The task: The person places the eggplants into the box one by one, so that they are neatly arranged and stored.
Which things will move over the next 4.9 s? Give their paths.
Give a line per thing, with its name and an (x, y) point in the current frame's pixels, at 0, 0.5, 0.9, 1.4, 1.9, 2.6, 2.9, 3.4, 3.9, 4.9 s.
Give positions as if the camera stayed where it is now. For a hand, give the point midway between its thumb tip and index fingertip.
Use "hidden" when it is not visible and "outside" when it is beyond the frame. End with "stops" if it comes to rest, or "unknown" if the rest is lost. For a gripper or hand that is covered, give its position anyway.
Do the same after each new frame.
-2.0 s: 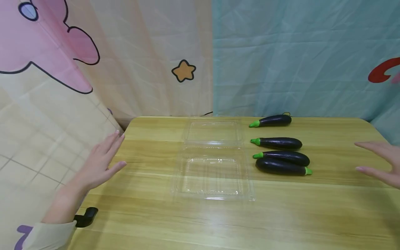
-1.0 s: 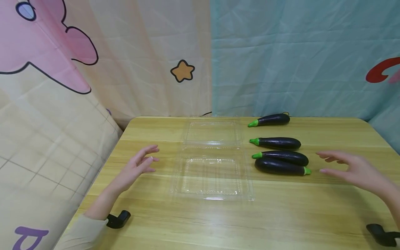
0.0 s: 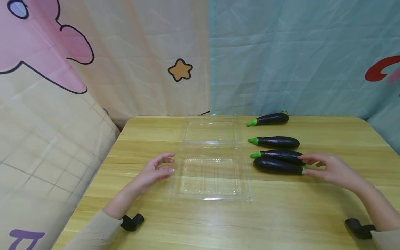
dark purple eggplant with green stem: (279, 166) (279, 166) (279, 166) (278, 168) (278, 167) (277, 163) (275, 161) (266, 157) (252, 154) (221, 154)
right hand: (301, 166) (297, 169) (296, 170) (294, 172) (295, 172) (295, 169) (293, 167) (283, 162) (267, 158) (233, 155)

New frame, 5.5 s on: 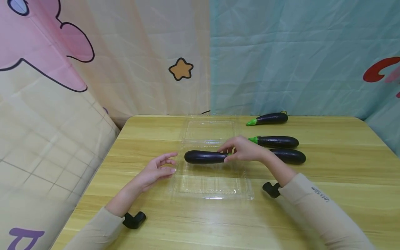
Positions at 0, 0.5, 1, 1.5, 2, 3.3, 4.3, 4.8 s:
right hand: (219, 158) (217, 161) (216, 163) (216, 162) (219, 156) (275, 153) (302, 151) (304, 151)

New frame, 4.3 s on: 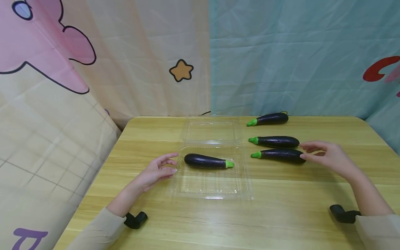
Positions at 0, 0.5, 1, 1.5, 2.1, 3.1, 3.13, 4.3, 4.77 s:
dark purple eggplant with green stem: (281, 155) (281, 155) (281, 155) (280, 155) (279, 156) (277, 155) (277, 155) (276, 148) (273, 147)

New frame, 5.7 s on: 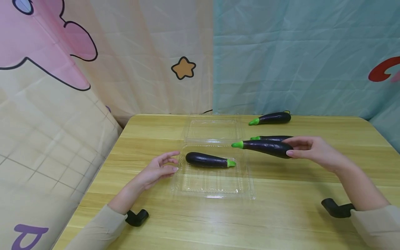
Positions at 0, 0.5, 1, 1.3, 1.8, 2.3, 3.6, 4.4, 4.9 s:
dark purple eggplant with green stem: (266, 147) (256, 150) (246, 153) (240, 153) (228, 157) (220, 160) (213, 166) (212, 169) (212, 169)
right hand: (287, 148) (276, 150) (266, 152) (259, 153) (247, 155) (237, 159) (225, 165) stops

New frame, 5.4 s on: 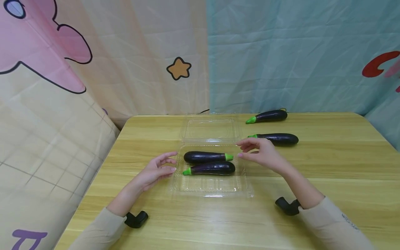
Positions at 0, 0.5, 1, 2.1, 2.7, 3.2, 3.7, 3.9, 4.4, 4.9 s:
right hand: (237, 151) (265, 142) (282, 134) (280, 134) (279, 138) (279, 140) stops

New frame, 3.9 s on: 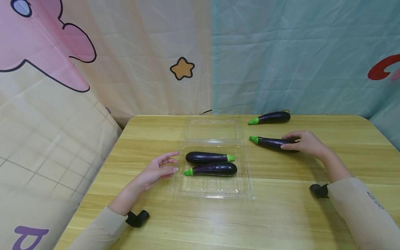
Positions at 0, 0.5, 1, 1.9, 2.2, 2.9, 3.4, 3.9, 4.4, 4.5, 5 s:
dark purple eggplant with green stem: (276, 144) (275, 143) (273, 144) (274, 145) (270, 145) (253, 151) (240, 157) (228, 162) (217, 168) (215, 170) (210, 179)
right hand: (281, 142) (280, 142) (279, 142) (280, 143) (276, 144) (260, 149) (247, 155) (235, 160) (224, 168) (223, 169) (217, 178)

